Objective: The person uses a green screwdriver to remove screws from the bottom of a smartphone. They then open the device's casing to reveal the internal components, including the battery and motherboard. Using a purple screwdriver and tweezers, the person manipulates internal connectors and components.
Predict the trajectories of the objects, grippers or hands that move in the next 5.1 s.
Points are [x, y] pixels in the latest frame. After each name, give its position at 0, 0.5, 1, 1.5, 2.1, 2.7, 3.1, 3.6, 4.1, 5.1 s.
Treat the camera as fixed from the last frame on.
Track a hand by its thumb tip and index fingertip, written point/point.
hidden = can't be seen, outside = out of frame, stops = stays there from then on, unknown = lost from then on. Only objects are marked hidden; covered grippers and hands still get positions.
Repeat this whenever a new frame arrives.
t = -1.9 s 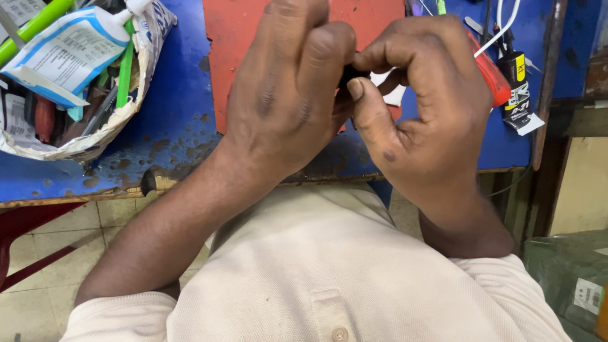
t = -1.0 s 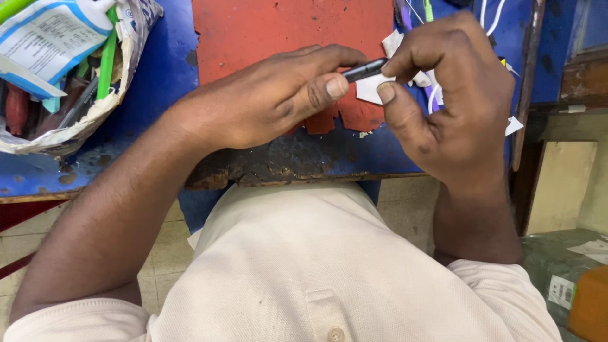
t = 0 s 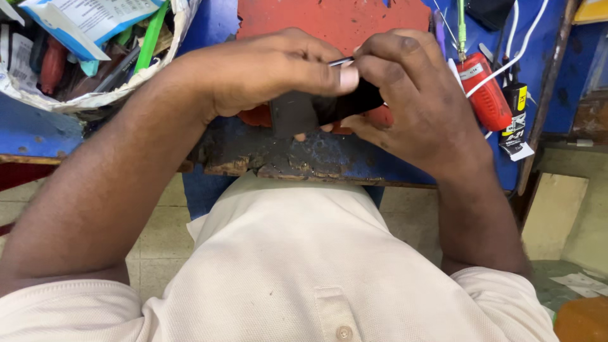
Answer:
black smartphone: [328, 98] [307, 52] [311, 58] [312, 56] [314, 55] [321, 56] [321, 56] [311, 59] [297, 69] [292, 68]
left hand: [341, 78]/[344, 96] [220, 20]/outside [227, 32]/[294, 10] [224, 28]/[297, 15] [242, 35]/[293, 10] [323, 86]/outside [322, 87]/outside [264, 57]/[286, 10] [210, 25]/[280, 19] [210, 14]/[278, 11]
right hand: [337, 124]/[354, 62] [320, 106]/[342, 42] [322, 109]/[340, 46] [322, 111]/[343, 40] [327, 110]/[346, 36] [340, 100]/[347, 35] [338, 101]/[347, 37] [323, 115]/[341, 40] [296, 113]/[342, 68] [285, 117]/[339, 60]

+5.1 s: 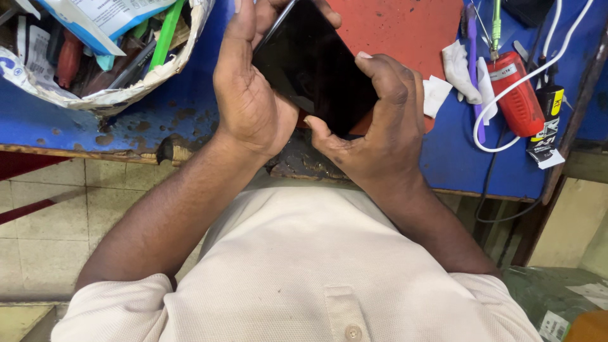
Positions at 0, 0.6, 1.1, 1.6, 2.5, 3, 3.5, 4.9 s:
black smartphone: [313, 66] [348, 56] [349, 58] [343, 62] stops
left hand: [234, 7]/[303, 7] [309, 74]/[331, 2] [335, 97]/outside [309, 60]/[322, 2] [334, 106]/outside [338, 107]/outside [339, 107]/outside [341, 110]/outside
right hand: [302, 116]/[363, 61] [338, 106]/[402, 38] [344, 115]/[405, 41] [334, 119]/[399, 50] [343, 120]/[401, 49] [345, 121]/[402, 50] [343, 122]/[403, 50] [342, 127]/[389, 51]

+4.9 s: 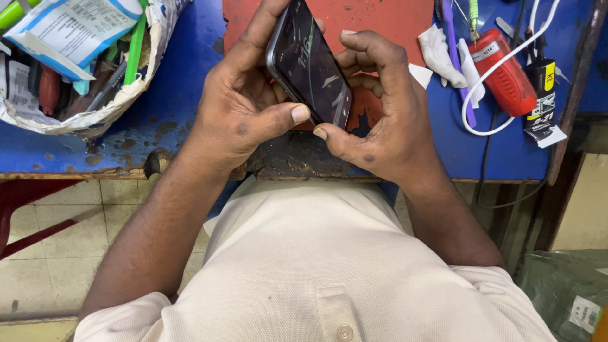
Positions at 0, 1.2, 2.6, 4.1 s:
black smartphone: [310, 65] [306, 65] [307, 70] [279, 83]
left hand: [308, 111]/outside [306, 111]/outside [282, 103]/[270, 8] [184, 48]/[264, 29]
right hand: [318, 127]/[352, 45] [312, 132]/[315, 70] [329, 118]/[333, 40] [289, 132]/[319, 66]

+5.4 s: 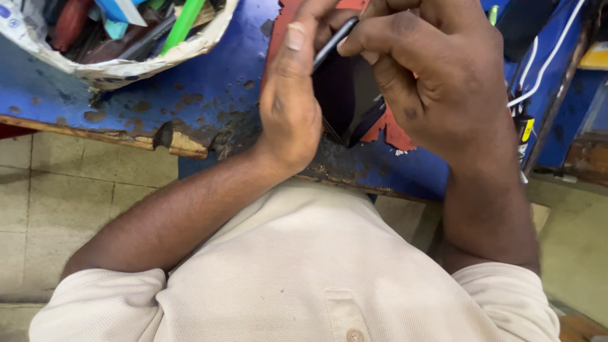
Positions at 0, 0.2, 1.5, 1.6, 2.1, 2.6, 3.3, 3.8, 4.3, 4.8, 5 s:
black smartphone: [347, 85] [340, 92] [336, 89] [335, 91] [329, 74] [334, 74] [347, 74] [346, 88] [350, 91] [358, 83] [360, 81]
left hand: [291, 35]/[344, 6] [294, 41]/outside [276, 29]/outside [276, 31]/outside [263, 24]/[315, 18] [256, 23]/[318, 25] [278, 30]/[312, 19] [258, 48]/[284, 12] [281, 44]/[295, 32] [340, 37]/[336, 46] [339, 36]/[343, 32]
right hand: [375, 52]/[365, 50] [359, 61]/[341, 61] [352, 15]/[328, 14] [349, 10]/[334, 13] [322, 132]/[368, 60] [341, 125]/[381, 52] [395, 84]/[381, 47] [394, 90]/[379, 61] [411, 83]/[398, 63] [446, 71]/[431, 69] [454, 75]/[445, 71]

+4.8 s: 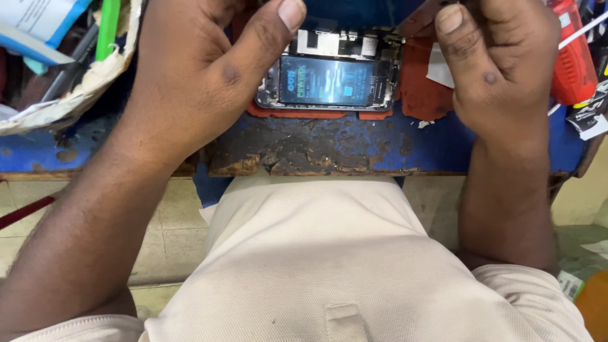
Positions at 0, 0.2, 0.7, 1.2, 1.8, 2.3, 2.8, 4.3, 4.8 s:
black smartphone: [329, 66] [331, 63] [338, 58] [336, 60] [328, 66] [326, 66] [327, 68] [335, 60] [335, 61]
left hand: [283, 17]/[287, 25] [286, 13]/[291, 5] [261, 19]/outside [268, 12]/outside [252, 25]/outside [252, 30]/outside [248, 38]/outside [258, 13]/outside [267, 6]/outside
right hand: [454, 23]/[435, 21] [468, 25]/[455, 19] [498, 80]/[503, 79] [471, 90]/[476, 92] [422, 104]/[419, 92] [388, 114]/[378, 98] [392, 116]/[378, 93] [420, 122]/[413, 102] [418, 119]/[411, 103]

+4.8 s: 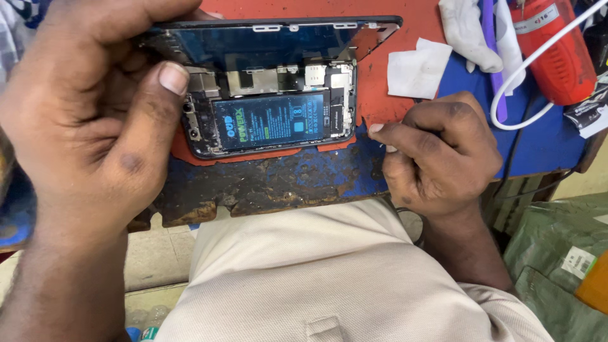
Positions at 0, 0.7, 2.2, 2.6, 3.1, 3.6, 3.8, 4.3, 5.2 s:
black smartphone: [270, 105] [256, 115] [241, 97] [271, 88] [257, 103] [297, 79] [301, 79] [269, 84] [259, 99]
left hand: [170, 57]/[170, 16] [162, 67]/outside [177, 49]/outside [218, 63]/[246, 5] [199, 37]/outside [234, 26]/outside [228, 27]/[242, 18] [187, 45]/[200, 4] [180, 60]/outside
right hand: [394, 138]/[381, 124] [396, 138]/[388, 126] [280, 134]/[263, 114] outside outside unknown

